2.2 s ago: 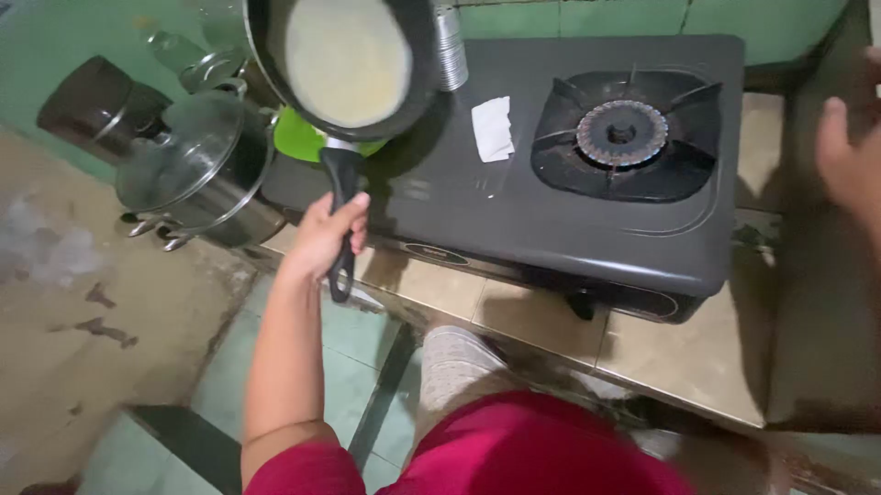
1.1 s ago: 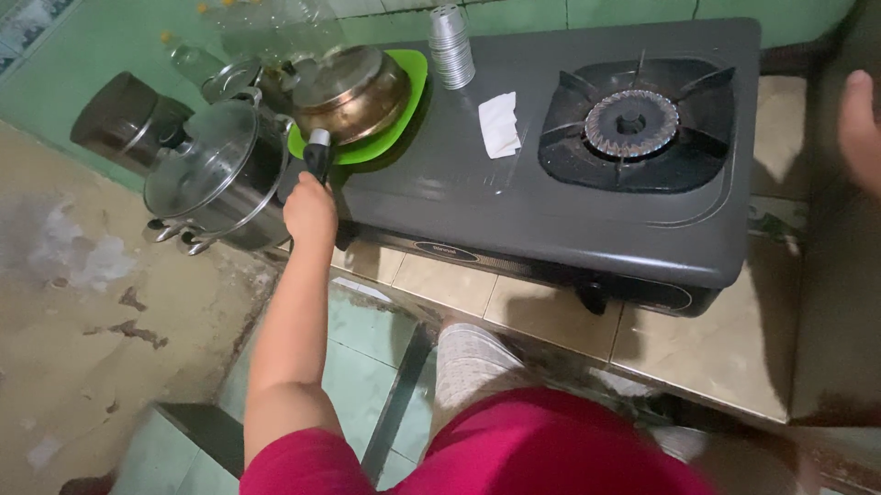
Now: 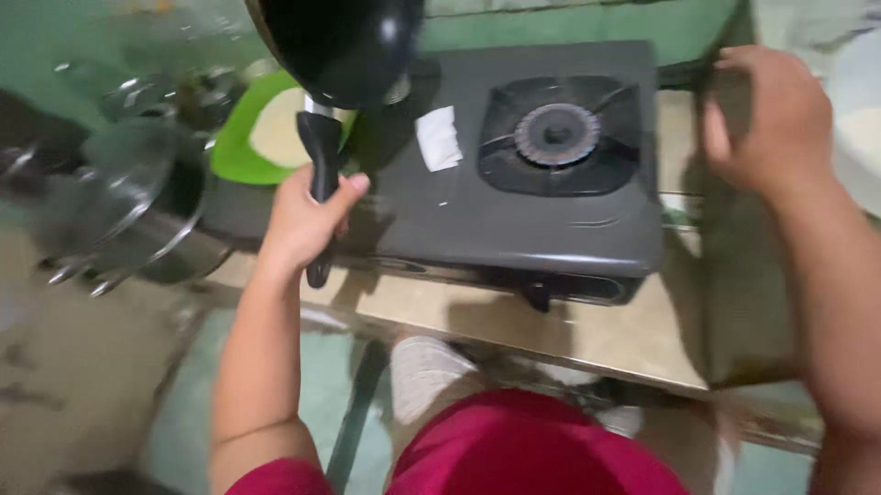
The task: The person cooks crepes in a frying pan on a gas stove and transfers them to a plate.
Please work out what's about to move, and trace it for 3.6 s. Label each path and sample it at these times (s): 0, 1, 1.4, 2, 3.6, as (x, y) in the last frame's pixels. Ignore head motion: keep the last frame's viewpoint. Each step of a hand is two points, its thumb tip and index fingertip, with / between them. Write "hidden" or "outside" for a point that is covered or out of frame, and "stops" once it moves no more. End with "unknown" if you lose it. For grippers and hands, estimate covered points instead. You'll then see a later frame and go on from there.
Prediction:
black frying pan: (337, 48) (681, 98) (686, 105) (698, 104) (686, 113)
left hand: (361, 181)/(343, 193) (599, 208)/(586, 219) (600, 209)/(585, 220) (605, 208)/(590, 219) (590, 210)/(576, 220)
right hand: (715, 101)/(731, 68) outside outside outside outside

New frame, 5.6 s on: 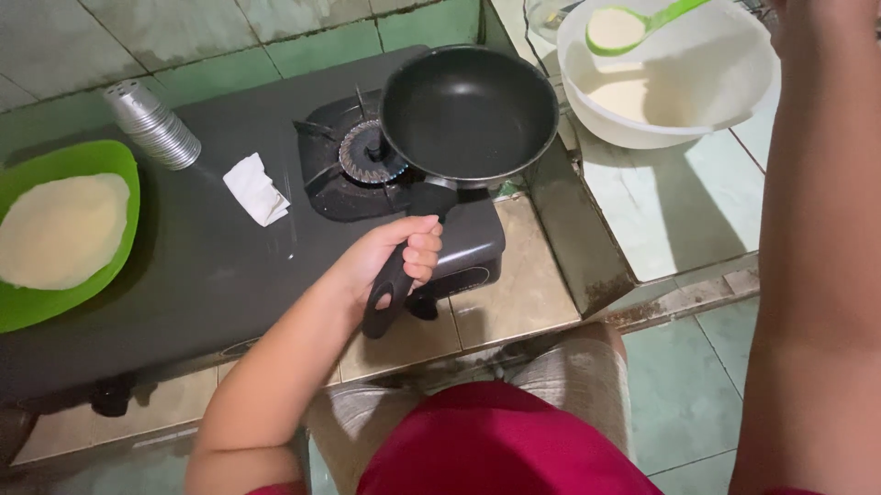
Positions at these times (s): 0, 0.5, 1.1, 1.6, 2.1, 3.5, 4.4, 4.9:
black frying pan: (467, 124) (463, 125) (442, 109) (424, 85) (419, 79) (411, 70) (412, 65) (421, 54)
green plastic ladle: hidden (528, 43) (467, 21) (475, 29) (513, 8) outside outside outside
left hand: (428, 218)/(421, 231) (424, 222)/(421, 235) (410, 240)/(407, 252) (406, 217)/(390, 228) (397, 192)/(392, 207) (410, 179)/(412, 193) (426, 216)/(420, 235) (427, 245)/(427, 256)

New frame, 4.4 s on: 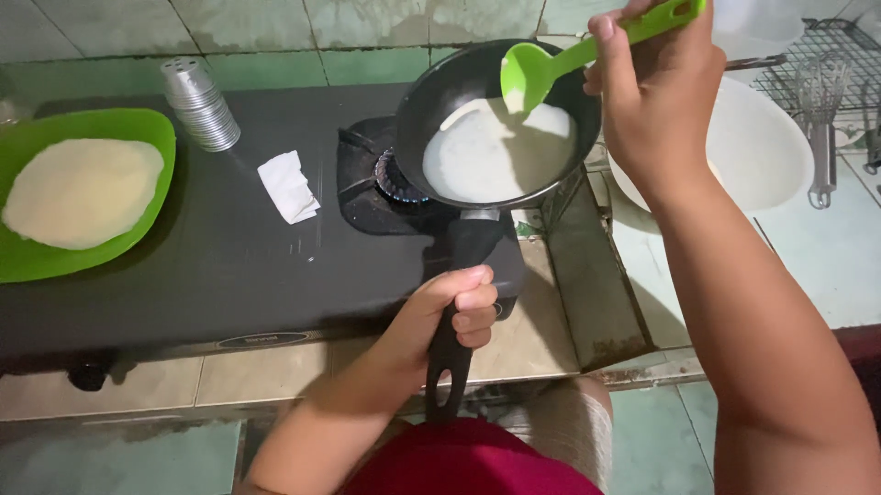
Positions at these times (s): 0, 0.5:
left hand: (478, 271)/(468, 288) (476, 300)/(472, 310)
right hand: (607, 30)/(636, 22) outside

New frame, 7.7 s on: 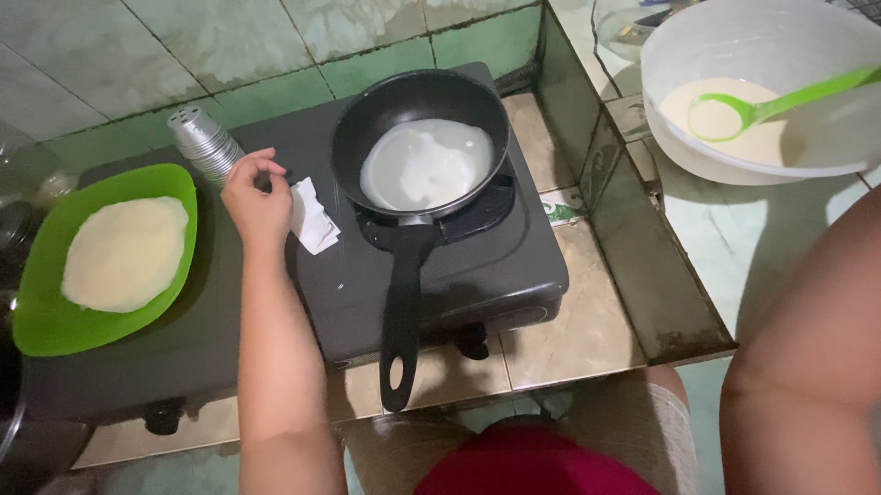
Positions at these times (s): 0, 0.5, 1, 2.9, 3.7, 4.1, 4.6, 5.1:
green square plate: (109, 258) (109, 258) (109, 258) (103, 262) (148, 315) (227, 355) (275, 346) (287, 344)
cooked pale crepe: (125, 254) (125, 254) (125, 254) (125, 254) (169, 307) (243, 349) (290, 341) (297, 332)
left hand: (273, 173)/(277, 172) (276, 174)/(283, 170) (267, 175)/(271, 174) (144, 327)/(101, 314) (176, 396)/(164, 375) (269, 443)/(261, 417) (328, 424)/(324, 409) (271, 438)/(234, 426)

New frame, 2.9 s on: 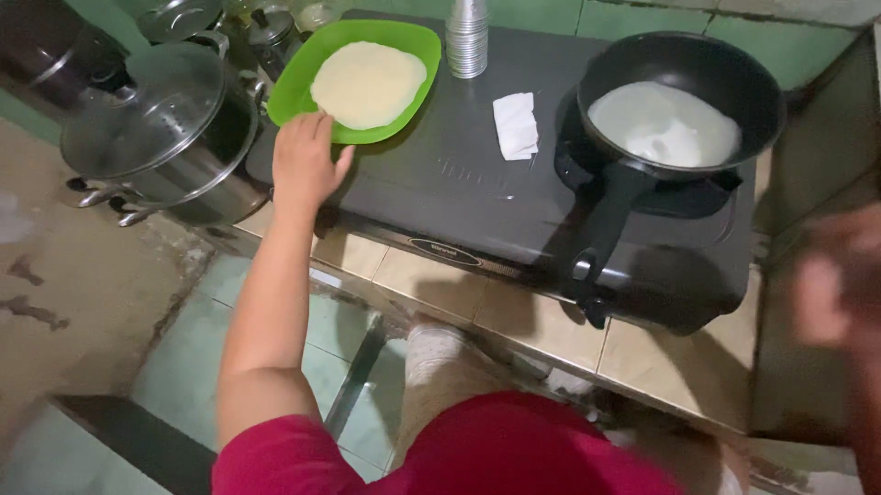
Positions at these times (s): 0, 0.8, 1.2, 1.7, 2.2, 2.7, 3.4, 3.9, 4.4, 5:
green square plate: (355, 81) (360, 142) (404, 205) (441, 221) (443, 226) (424, 242) (450, 218) (459, 218) stops
cooked pale crepe: (368, 85) (375, 144) (418, 206) (454, 222) (454, 220) (435, 224) (445, 202) (453, 202) stops
left hand: (350, 149)/(334, 120) (342, 214)/(346, 193) (395, 290)/(402, 266) (445, 306)/(452, 291) (405, 286)/(388, 258) (350, 254)/(345, 241) (375, 194)/(367, 161) (431, 149)/(433, 130) (436, 139)/(431, 134) (424, 158)/(423, 143)

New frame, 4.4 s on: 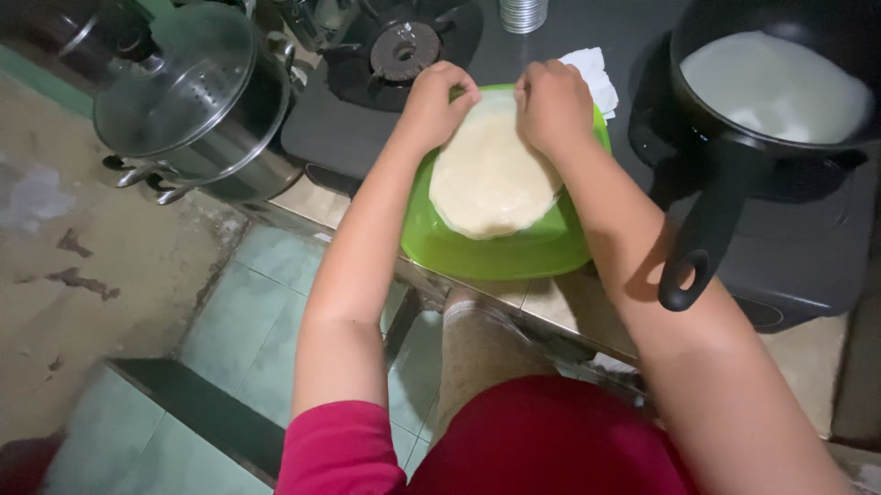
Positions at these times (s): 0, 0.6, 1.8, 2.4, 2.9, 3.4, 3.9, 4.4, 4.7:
left hand: (476, 99)/(470, 94) (461, 120)/(461, 104) (462, 212)/(467, 198) (492, 220)/(495, 201) (501, 219)/(500, 212) (466, 205)/(467, 197) (446, 208)/(449, 196) (456, 210)/(459, 201) (480, 220)/(478, 198)
right hand: (522, 90)/(525, 90) (518, 94)/(522, 87) (529, 218)/(526, 212) (522, 211)/(523, 204) (524, 211)/(519, 202) (518, 222)/(514, 214) (513, 221)/(516, 217) (513, 216)/(515, 211) (515, 210)/(515, 203)

